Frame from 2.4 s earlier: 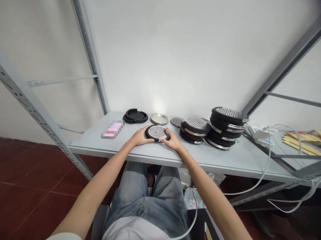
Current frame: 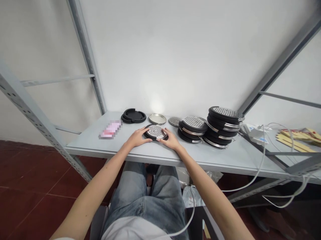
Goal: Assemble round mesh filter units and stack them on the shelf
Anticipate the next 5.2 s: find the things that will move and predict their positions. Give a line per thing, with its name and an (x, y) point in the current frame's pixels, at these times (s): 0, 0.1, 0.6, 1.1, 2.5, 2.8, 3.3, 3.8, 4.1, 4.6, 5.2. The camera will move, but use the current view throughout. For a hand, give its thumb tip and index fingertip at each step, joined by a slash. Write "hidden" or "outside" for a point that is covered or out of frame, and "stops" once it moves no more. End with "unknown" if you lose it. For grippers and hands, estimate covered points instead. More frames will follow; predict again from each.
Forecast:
black-rimmed round mesh filter unit: (156, 132) (156, 132) (155, 131) (155, 131) (156, 132) (156, 132) (183, 117) (194, 119) stops
left hand: (152, 141)/(149, 128) (152, 140)/(150, 128) (151, 137)/(149, 128) (151, 136)/(149, 128) (149, 134)/(149, 127) (148, 132)/(146, 126) (144, 129)/(146, 129) (144, 129)/(146, 132) stops
right hand: (157, 140)/(161, 128) (157, 140)/(161, 129) (161, 138)/(159, 130) (161, 136)/(161, 128) (161, 137)/(159, 129) (161, 136)/(159, 130) (187, 125)/(188, 117) (197, 125)/(193, 119) (194, 124)/(191, 119) (192, 126)/(192, 122) (193, 124)/(193, 119)

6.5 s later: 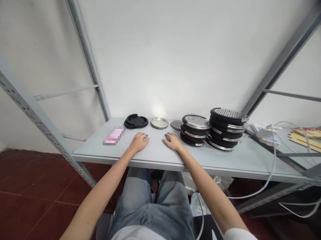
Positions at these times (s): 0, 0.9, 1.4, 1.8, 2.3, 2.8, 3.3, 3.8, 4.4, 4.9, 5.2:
shallow round metal dish: (160, 123) (160, 123) (160, 123) (160, 123) (160, 123) (159, 123) (159, 126) (158, 128) (163, 137) (161, 135) (161, 135)
left hand: (148, 138)/(149, 136) (155, 137)/(155, 135) (156, 138)/(156, 136) (156, 137)/(156, 136) (155, 136)/(155, 136) (155, 137)/(155, 137) (154, 137)/(155, 136) (150, 133)/(151, 131) (151, 131)/(152, 132) (152, 131)/(155, 136) (154, 133)/(155, 139)
right hand: (163, 140)/(165, 135) (165, 139)/(165, 135) (165, 139)/(165, 135) (165, 139)/(165, 136) (162, 130)/(162, 127) (157, 132)/(158, 129) (161, 128)/(159, 129) (165, 136)/(162, 135) (162, 145)/(159, 145) (159, 141)/(157, 140) (167, 132)/(169, 129)

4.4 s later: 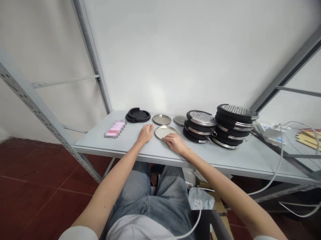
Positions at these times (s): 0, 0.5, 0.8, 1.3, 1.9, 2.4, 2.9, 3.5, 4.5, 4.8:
perforated metal mesh disc: (180, 120) (180, 120) (180, 120) (180, 120) (180, 120) (176, 117) (168, 112) (162, 129) stops
left hand: (153, 125)/(154, 127) (155, 126)/(157, 131) (156, 127)/(157, 134) (155, 127)/(155, 134) (155, 127)/(156, 133) (155, 127)/(156, 133) (154, 127)/(156, 129) (153, 130)/(154, 124) (155, 131)/(157, 130) (155, 131)/(157, 130)
right hand: (164, 140)/(161, 140) (161, 136)/(159, 135) (170, 127)/(171, 124) (170, 122)/(176, 123) (169, 124)/(176, 123) (171, 123)/(174, 121) (165, 122)/(164, 115) (167, 134)/(164, 134) (171, 132)/(169, 130) (171, 133)/(169, 131)

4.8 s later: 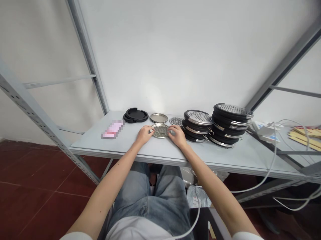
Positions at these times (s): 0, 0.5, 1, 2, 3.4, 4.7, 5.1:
perforated metal mesh disc: (161, 130) (161, 130) (162, 131) (170, 125) (161, 130) stops
right hand: (169, 132)/(167, 130) (170, 134)/(167, 132) (171, 130)/(171, 127) (176, 127)/(175, 129) (169, 131)/(168, 131) stops

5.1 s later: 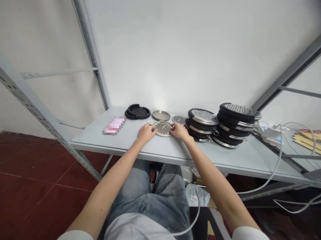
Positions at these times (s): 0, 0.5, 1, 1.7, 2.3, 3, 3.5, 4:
left hand: (156, 130)/(155, 131) (155, 129)/(155, 131) (162, 135)/(155, 128) (163, 137)/(155, 130) (163, 137)/(155, 130) (157, 131)/(158, 126) (156, 130)/(156, 127) (160, 132)/(157, 127)

